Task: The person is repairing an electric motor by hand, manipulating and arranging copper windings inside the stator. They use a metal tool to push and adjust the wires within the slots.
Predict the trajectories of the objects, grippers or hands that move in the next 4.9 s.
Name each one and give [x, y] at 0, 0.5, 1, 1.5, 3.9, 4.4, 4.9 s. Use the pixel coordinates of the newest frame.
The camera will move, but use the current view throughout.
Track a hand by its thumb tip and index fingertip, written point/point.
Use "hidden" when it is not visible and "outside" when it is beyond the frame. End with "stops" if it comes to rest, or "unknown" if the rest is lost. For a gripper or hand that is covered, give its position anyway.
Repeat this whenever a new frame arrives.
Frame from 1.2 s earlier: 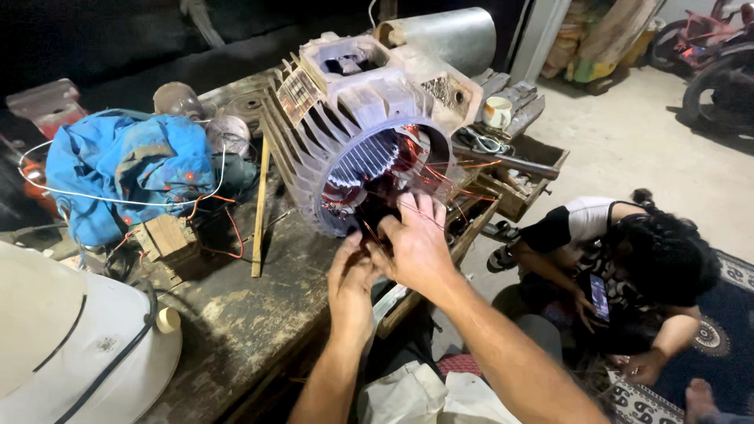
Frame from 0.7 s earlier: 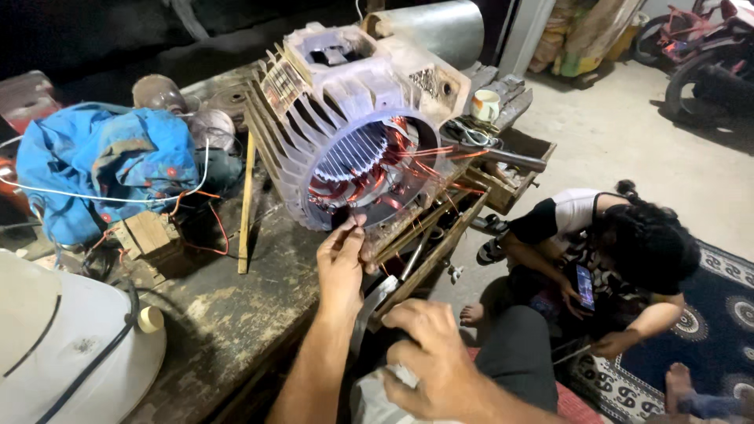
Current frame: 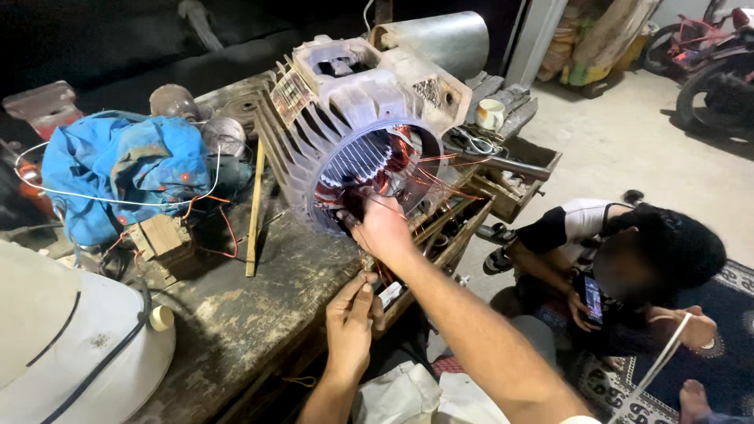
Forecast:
bundle of pale yellow insulation sleeves: hidden hidden hidden hidden outside outside [535, 175]
thin copper lead wires: [365, 253] [381, 269] [385, 264] [365, 258] hidden hidden hidden
left hand: [367, 287]/[376, 277] [385, 303]/[391, 292] [369, 233]/[377, 224] [370, 300]/[379, 296] unknown
right hand: [343, 212]/[349, 201] [365, 225]/[368, 222] [399, 304]/[395, 296] [397, 234]/[392, 238] [711, 422]/outside outside [515, 367]/[514, 361]

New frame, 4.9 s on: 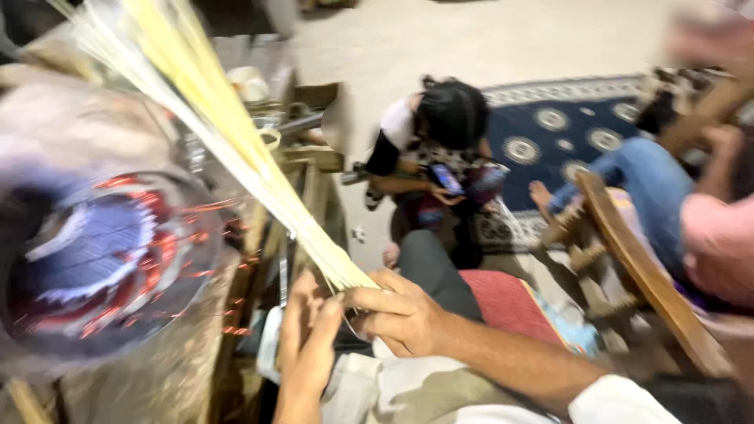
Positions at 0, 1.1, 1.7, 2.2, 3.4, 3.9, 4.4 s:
bundle of pale yellow insulation sleeves: [230, 147] [227, 176] [225, 190] stops
thin copper lead wires: hidden hidden hidden [216, 325] [40, 377] [135, 325] [160, 310]
left hand: [335, 303]/[323, 265] [340, 343]/[340, 325] [272, 372]/[277, 352] [206, 377]/[210, 364] [60, 405]/[73, 385] [142, 359]/[142, 335] [187, 301]/[187, 282]
right hand: [370, 323]/[363, 322] [279, 207]/[265, 169] [527, 258]/[526, 257] [365, 276]/[364, 270] [150, 343]/[149, 330] [134, 276]/[120, 254] [185, 296]/[171, 290]

